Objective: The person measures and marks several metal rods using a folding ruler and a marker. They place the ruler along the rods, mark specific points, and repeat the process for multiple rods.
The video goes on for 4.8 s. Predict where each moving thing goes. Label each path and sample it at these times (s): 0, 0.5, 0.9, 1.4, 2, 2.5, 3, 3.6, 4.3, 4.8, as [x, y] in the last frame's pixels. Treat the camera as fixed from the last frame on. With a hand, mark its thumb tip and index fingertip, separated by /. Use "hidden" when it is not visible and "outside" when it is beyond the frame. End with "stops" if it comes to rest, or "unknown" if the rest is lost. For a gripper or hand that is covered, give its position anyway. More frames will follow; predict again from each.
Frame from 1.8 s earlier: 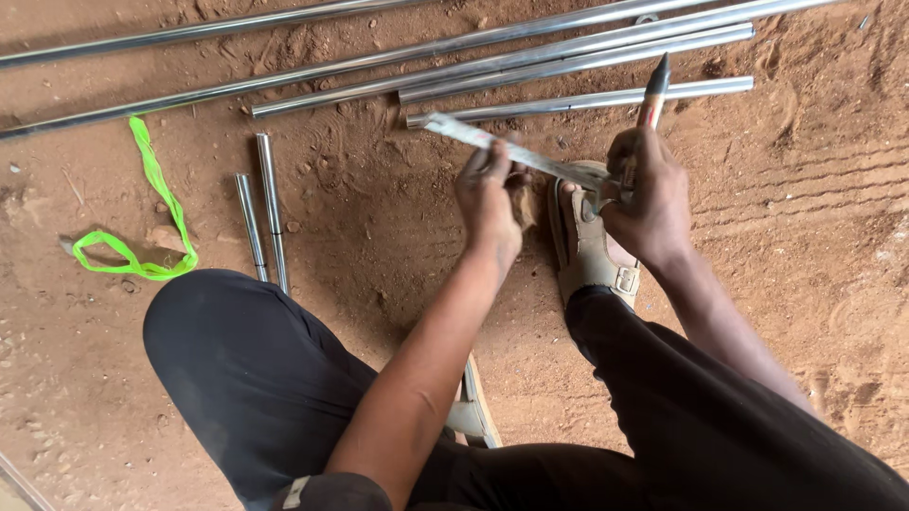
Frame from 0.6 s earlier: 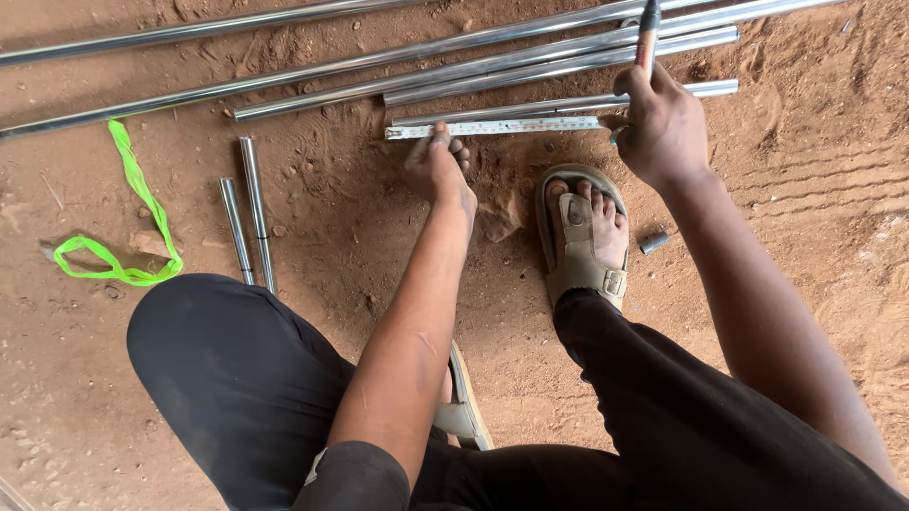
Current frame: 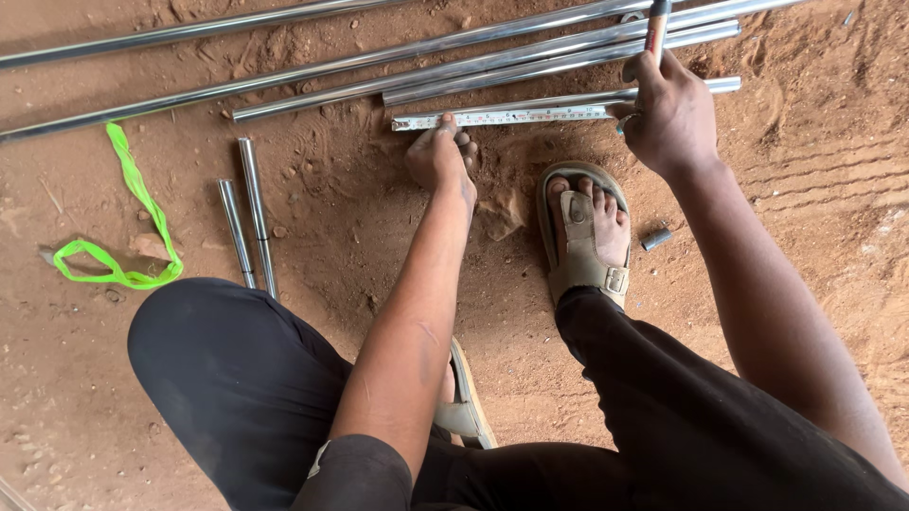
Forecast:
left hand: [450, 120]/[457, 123] [454, 121]/[459, 128] [452, 120]/[460, 127] [453, 119]/[460, 127] [455, 120]/[461, 127] [438, 121]/[446, 129] [563, 172]/[562, 162] [573, 188]/[574, 179] [516, 117]/[508, 109] [495, 121]/[497, 98]
right hand: [611, 100]/[632, 70] [611, 109]/[633, 78] [607, 103]/[632, 77] [608, 102]/[633, 78] [607, 97]/[630, 73] [603, 116]/[626, 89] [582, 156]/[618, 136] [594, 183]/[618, 163] [783, 55]/[786, 18] [760, 56]/[758, 36]

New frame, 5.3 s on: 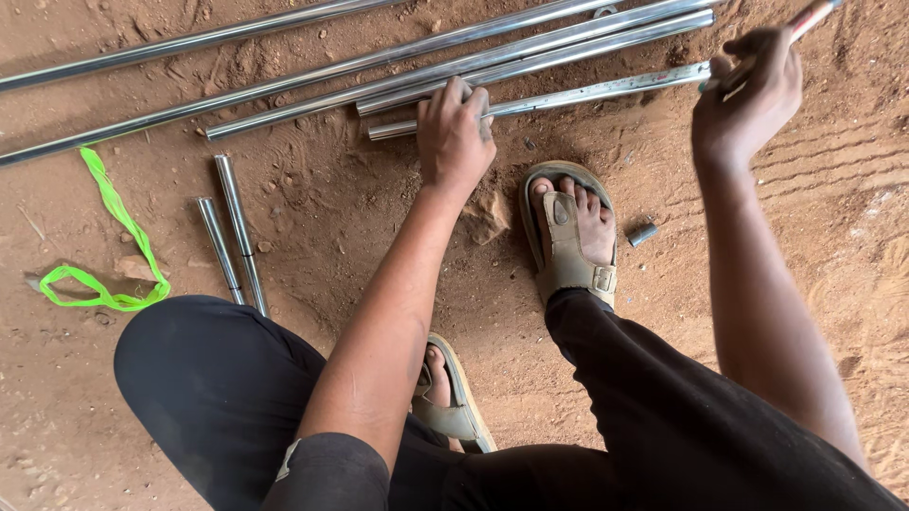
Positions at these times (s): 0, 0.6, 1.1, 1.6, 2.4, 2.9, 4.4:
left hand: [483, 114]/[483, 106] [471, 112]/[484, 100] [472, 108]/[483, 98] [470, 101]/[481, 100] [475, 102]/[485, 92] [480, 103]/[496, 89] [491, 103]/[495, 90]
right hand: [737, 23]/[743, 21] [597, 138]/[606, 108] [636, 171]/[646, 127] [606, 151]/[603, 122] [708, 86]/[714, 94] [699, 28]/[682, 39] [588, 56]/[577, 49]

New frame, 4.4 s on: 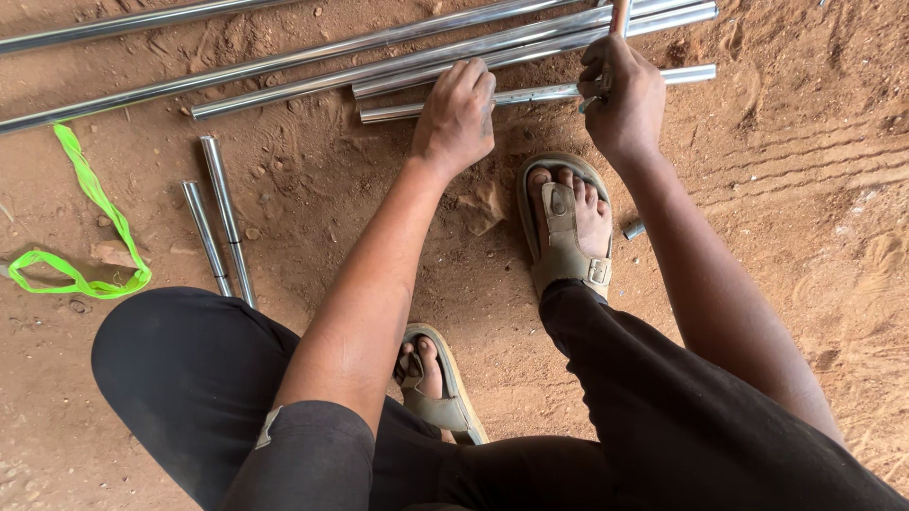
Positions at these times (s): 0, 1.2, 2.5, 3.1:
left hand: [488, 93]/[493, 79] [478, 91]/[483, 82] stops
right hand: [589, 46]/[579, 39] [630, 68]/[635, 9] [647, 91]/[639, 78] [645, 95]/[637, 82]

